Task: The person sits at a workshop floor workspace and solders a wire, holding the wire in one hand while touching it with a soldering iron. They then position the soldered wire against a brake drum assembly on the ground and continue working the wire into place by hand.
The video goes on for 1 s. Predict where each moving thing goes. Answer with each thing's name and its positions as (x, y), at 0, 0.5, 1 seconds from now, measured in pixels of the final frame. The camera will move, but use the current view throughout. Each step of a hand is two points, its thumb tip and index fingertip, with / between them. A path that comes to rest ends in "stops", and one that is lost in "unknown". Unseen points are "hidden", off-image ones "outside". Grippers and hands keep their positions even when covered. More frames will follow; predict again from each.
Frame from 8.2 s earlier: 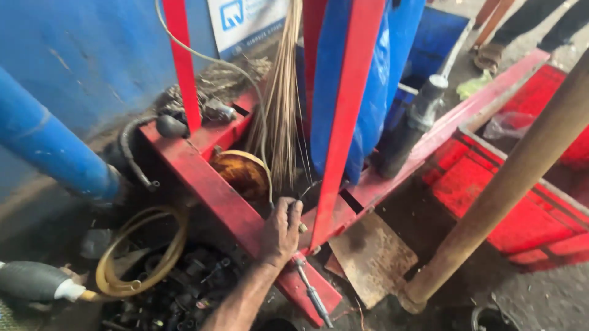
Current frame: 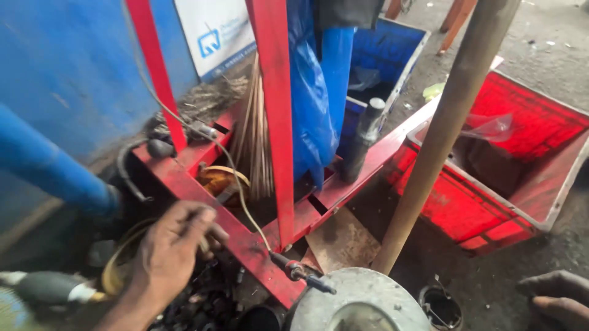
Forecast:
short thin solder wire: hidden (353, 323) (341, 330)
left hand: (198, 208)/(206, 211) outside (303, 325)/(308, 312)

